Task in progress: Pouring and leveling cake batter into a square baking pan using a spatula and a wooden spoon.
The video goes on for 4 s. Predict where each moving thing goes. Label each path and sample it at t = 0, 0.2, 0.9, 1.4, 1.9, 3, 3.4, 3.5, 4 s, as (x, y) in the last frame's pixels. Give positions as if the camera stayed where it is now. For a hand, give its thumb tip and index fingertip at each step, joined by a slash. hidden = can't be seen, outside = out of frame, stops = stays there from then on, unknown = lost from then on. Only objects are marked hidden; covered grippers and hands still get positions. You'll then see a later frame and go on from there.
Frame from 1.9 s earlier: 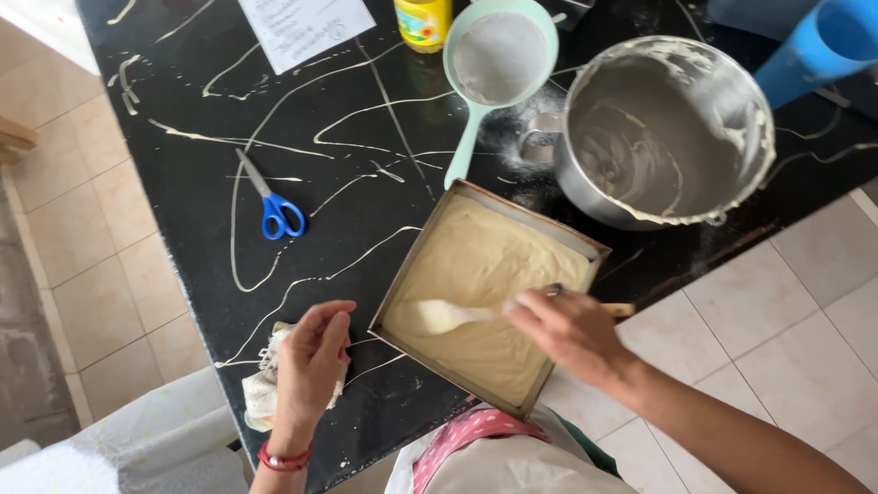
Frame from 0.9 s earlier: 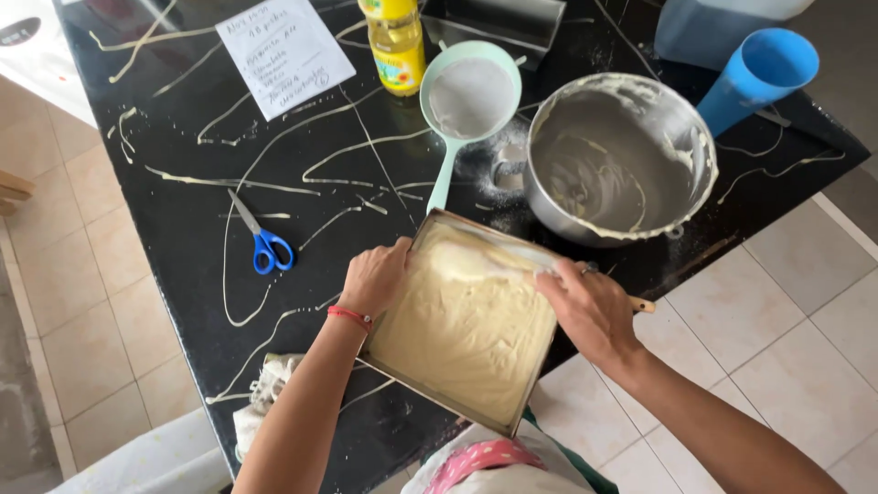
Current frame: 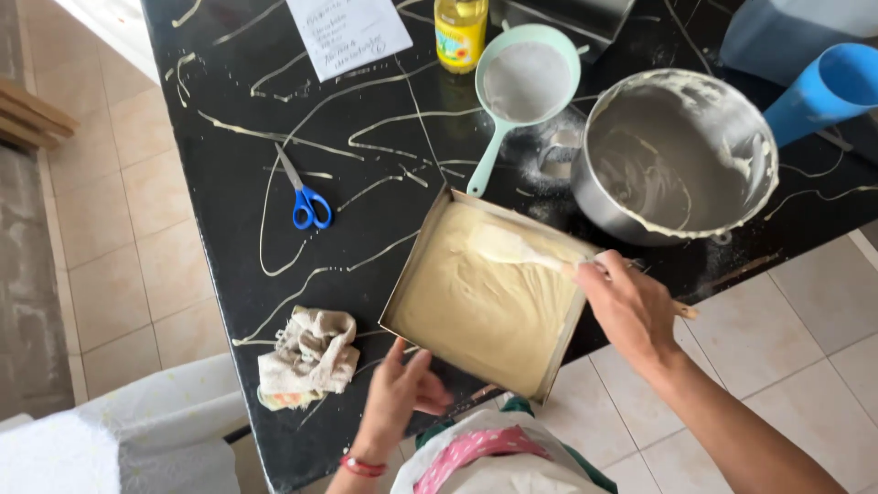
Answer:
red spatula with wooden handle: (582, 272) (544, 309) (548, 299) (567, 246) (529, 319) (544, 263) (526, 288) (532, 278) (558, 254)
left hand: (418, 350)/(406, 328) (362, 350)/(373, 340) (390, 240)/(391, 237) (427, 221)/(421, 226) (428, 221)/(423, 220) (458, 199)/(451, 199) (405, 240)/(397, 245) (398, 254)/(391, 255) (383, 318)/(382, 305)
right hand: (575, 279)/(577, 275) (549, 313)/(540, 308) (564, 292)/(549, 284) (561, 254)/(564, 252) (535, 315)/(525, 309) (557, 270)/(550, 257) (532, 294)/(531, 287) (536, 282)/(533, 277) (556, 264)/(558, 259)

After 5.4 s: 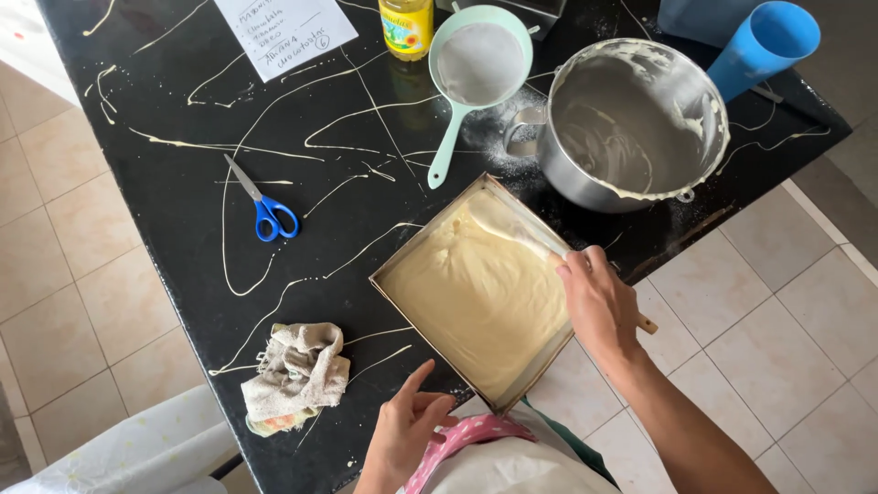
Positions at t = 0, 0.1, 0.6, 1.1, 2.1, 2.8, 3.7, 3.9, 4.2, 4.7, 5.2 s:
square metal baking pan: (487, 291) (487, 291) (487, 291) (487, 291) (484, 288) (474, 292) (464, 312) stops
red spatula with wooden handle: (560, 263) (555, 262) (552, 287) (540, 303) (536, 312) (567, 295) (592, 314) (570, 312) (597, 326) (606, 329) (565, 335)
left hand: (446, 400)/(427, 357) (444, 398)/(430, 361) (430, 396)/(425, 365) (429, 397)/(423, 366) (486, 405)/(422, 354) (473, 398)/(430, 363) (447, 390)/(399, 343) (583, 380)/(542, 290) (545, 348)/(494, 275) (495, 341)/(448, 271) (526, 355)/(505, 272)
right hand: (559, 270)/(568, 270) (552, 269)/(564, 269) (548, 293)/(551, 290) (537, 313)/(537, 315) (532, 314)/(530, 307) (567, 296)/(566, 293) (598, 322)/(600, 305) (578, 325)/(583, 309) (590, 330)/(598, 315) (614, 337)/(622, 323) (571, 339)/(573, 357)

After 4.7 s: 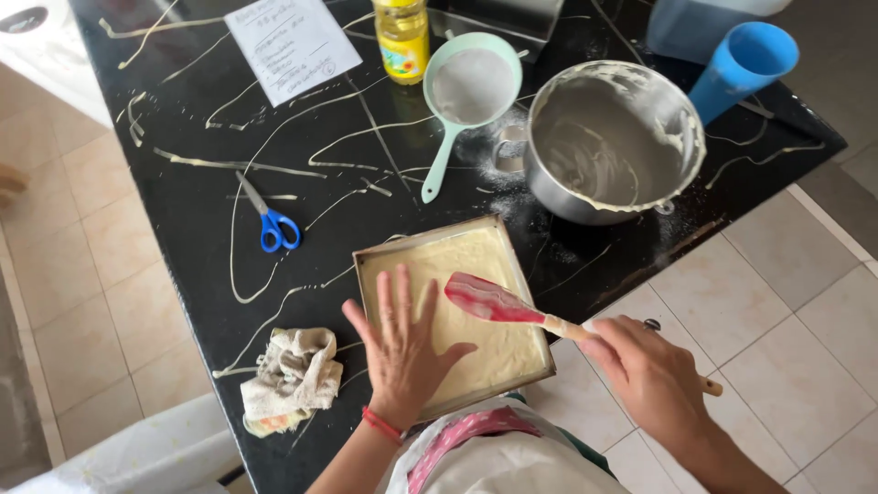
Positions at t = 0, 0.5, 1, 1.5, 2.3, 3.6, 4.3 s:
red spatula with wooden handle: (579, 335) (544, 341) (557, 354) (535, 377) (564, 374) (672, 154) (669, 123)
left hand: (477, 346)/(432, 279) (509, 362)/(487, 281) (487, 349)/(463, 270) (454, 294)/(446, 288) (411, 335)/(394, 299) (374, 384)/(344, 351) (380, 349)/(339, 313)
right hand: (587, 342)/(595, 329) (548, 345)/(552, 363) (574, 358)/(581, 378) (557, 383)/(555, 387) (597, 379)/(599, 392) (676, 176)/(684, 152) (592, 276)/(592, 268)

